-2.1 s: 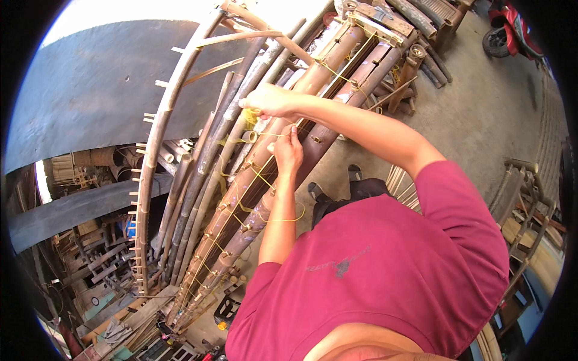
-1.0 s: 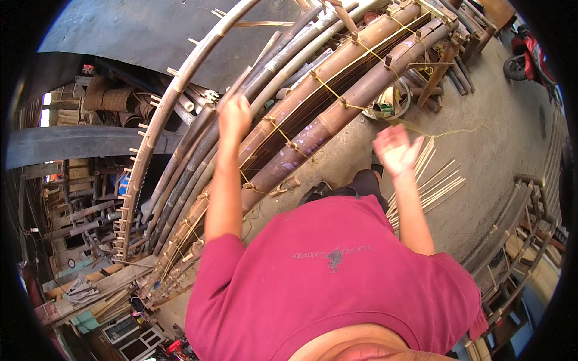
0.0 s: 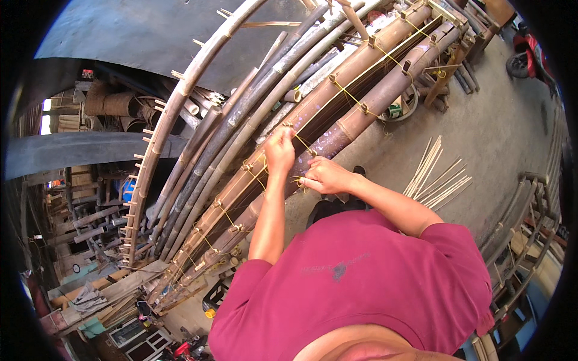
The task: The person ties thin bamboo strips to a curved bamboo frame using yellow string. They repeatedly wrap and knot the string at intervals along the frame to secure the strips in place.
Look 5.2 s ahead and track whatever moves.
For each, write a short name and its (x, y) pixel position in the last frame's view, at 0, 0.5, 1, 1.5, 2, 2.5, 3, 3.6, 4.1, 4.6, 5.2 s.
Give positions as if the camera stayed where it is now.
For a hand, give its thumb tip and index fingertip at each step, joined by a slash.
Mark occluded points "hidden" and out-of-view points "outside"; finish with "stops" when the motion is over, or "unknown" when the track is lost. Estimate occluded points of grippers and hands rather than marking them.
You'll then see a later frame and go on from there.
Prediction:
yellow string: (257, 180) (257, 180) (246, 174) (260, 181) (262, 179) (262, 179) (262, 179) (262, 179) (262, 179) (262, 179) hidden
yellow string: hidden hidden hidden hidden hidden (210, 234) (210, 236) (211, 239) (192, 245) (204, 243) (205, 245)
left hand: (289, 129)/(292, 130) (249, 127)/(250, 128) (260, 171)/(260, 163) (236, 147)/(243, 147) (217, 179)/(218, 174) (231, 204)/(233, 198) (209, 188)/(214, 184) (213, 232)/(211, 225) (208, 228)/(212, 222) (187, 202)/(190, 198) (200, 249)/(197, 243)
right hand: (307, 186)/(319, 187) (287, 220)/(280, 215) (225, 169)/(240, 161) (267, 223)/(280, 219) (255, 244)/(252, 238) (205, 199)/(216, 189) (239, 247)/(250, 245) (227, 248)/(222, 250) (180, 229)/(188, 232) (239, 261)/(244, 259) (193, 269)/(193, 269)

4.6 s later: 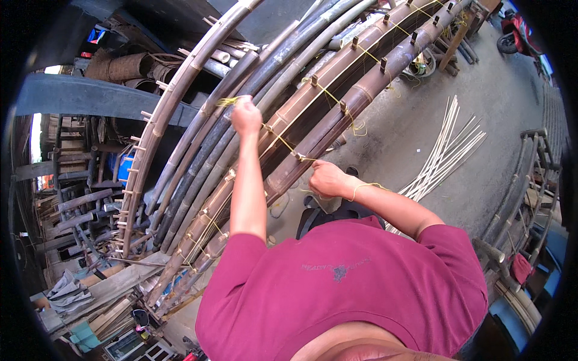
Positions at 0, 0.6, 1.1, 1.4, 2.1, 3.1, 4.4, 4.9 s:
yellow string: (246, 188) (247, 188) (226, 195) (243, 192) (237, 200) (237, 200) (237, 200) hidden
left hand: (252, 96)/(254, 96) (249, 182)/(243, 174) (241, 178)/(244, 175) (219, 153)/(226, 151) (226, 214)/(222, 209) (202, 176)/(205, 175) (176, 219)/(182, 217) (179, 244)/(180, 240)
right hand: (315, 187)/(321, 183) (252, 193)/(249, 199) (229, 209)/(242, 207) (260, 229)/(271, 227) (233, 224)/(228, 228) (254, 250)/(257, 248) (221, 267)/(227, 264) (206, 270)/(206, 271)

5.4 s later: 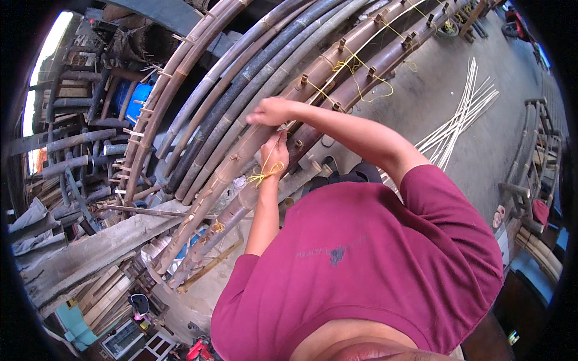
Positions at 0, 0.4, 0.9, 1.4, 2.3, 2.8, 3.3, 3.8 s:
thin bamboo strip: hidden hidden hidden hidden hidden hidden (445, 136) (480, 98)
yellow string: (274, 153) (287, 135) (281, 134) (374, 79) hidden hidden hidden hidden
left hand: (284, 133)/(284, 132) (266, 109)/(271, 110) (241, 93)/(243, 100) (351, 41)/(346, 37) (460, 70)/(454, 72) (439, 92)/(435, 84) (438, 105)/(435, 94) (445, 104)/(436, 98)
right hand: (246, 114)/(260, 118) (297, 178)/(310, 176) (450, 123)/(441, 131) (412, 76)/(414, 84) (497, 129)/(496, 134) (458, 131)/(455, 133) (449, 138)/(450, 140) (491, 116)/(491, 117)

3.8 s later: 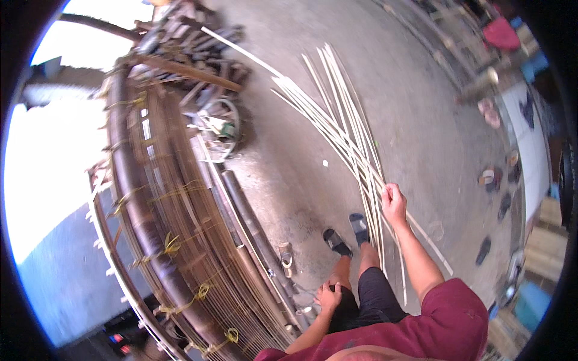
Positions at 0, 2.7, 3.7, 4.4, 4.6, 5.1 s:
thin bamboo strip: (348, 144) (57, 136) stops
yellow string: hidden (37, 114) (104, 130) (97, 113) (106, 121) (105, 119)
left hand: (338, 283)/(327, 279) (21, 152)/(23, 148) (123, 125)/(122, 130) (95, 133)/(100, 129) (114, 142)/(117, 147) (120, 89)/(120, 95)

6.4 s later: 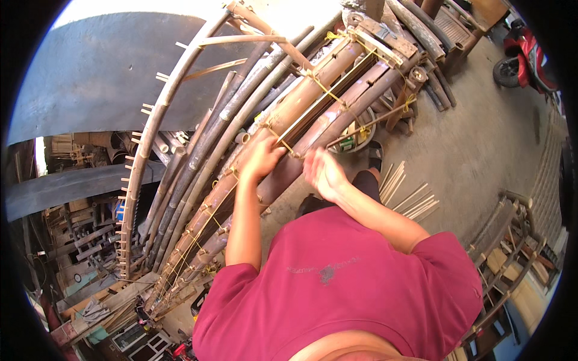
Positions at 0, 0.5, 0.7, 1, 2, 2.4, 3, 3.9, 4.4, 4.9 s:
yellow string: (284, 143) (256, 156) (291, 151) (276, 147) (281, 135) (281, 135) (281, 135) (281, 135) (281, 135) hidden
yellow string: hidden (241, 184) (241, 184) (238, 185) (226, 188) (245, 196) (244, 187) (235, 189) stops
yellow string: hidden hidden hidden hidden (217, 218) (217, 218) (217, 218) (207, 228) (214, 222) (210, 225)
left hand: (273, 141)/(268, 137) (277, 138)/(276, 134) (276, 136)/(278, 135) (245, 102)/(247, 101) (244, 175)/(242, 171) (239, 176)/(243, 174) (194, 145)/(198, 143) (215, 206)/(218, 203) (203, 174)/(202, 170) (203, 231)/(201, 223)
right hand: (317, 154)/(310, 159) (249, 147)/(263, 151) (304, 194)/(315, 192) (411, 158)/(403, 165) (202, 191)/(210, 190) (253, 229)/(268, 225) (298, 206)/(289, 205) (213, 242)/(226, 243) (230, 256)/(234, 252) (178, 253)/(183, 253)

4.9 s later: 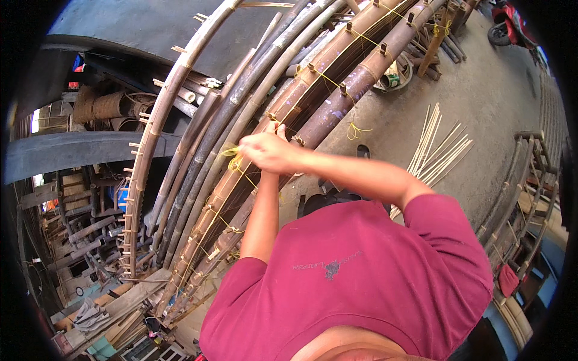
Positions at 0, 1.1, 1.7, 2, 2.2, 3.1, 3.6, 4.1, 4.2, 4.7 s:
yellow string: (266, 135) (287, 127) (287, 127) (287, 127) (287, 127) hidden hidden hidden hidden hidden
yellow string: hidden hidden hidden hidden hidden (201, 221) (219, 223) stops
left hand: (285, 128)/(278, 122) (234, 113)/(233, 112) (247, 165)/(248, 161) (240, 167)/(243, 164) (215, 139)/(220, 138) (218, 206)/(218, 199) (200, 197)/(206, 195) (175, 198)/(179, 197) (184, 222)/(188, 220) (202, 232)/(203, 226)
right hand: (253, 147)/(258, 154) (282, 214)/(279, 215) (211, 158)/(223, 158) (263, 225)/(277, 221) (263, 225)/(276, 220) (192, 210)/(203, 199) (235, 246)/(248, 245) (249, 236)/(244, 236) (232, 252)/(229, 256) (182, 238)/(190, 229)

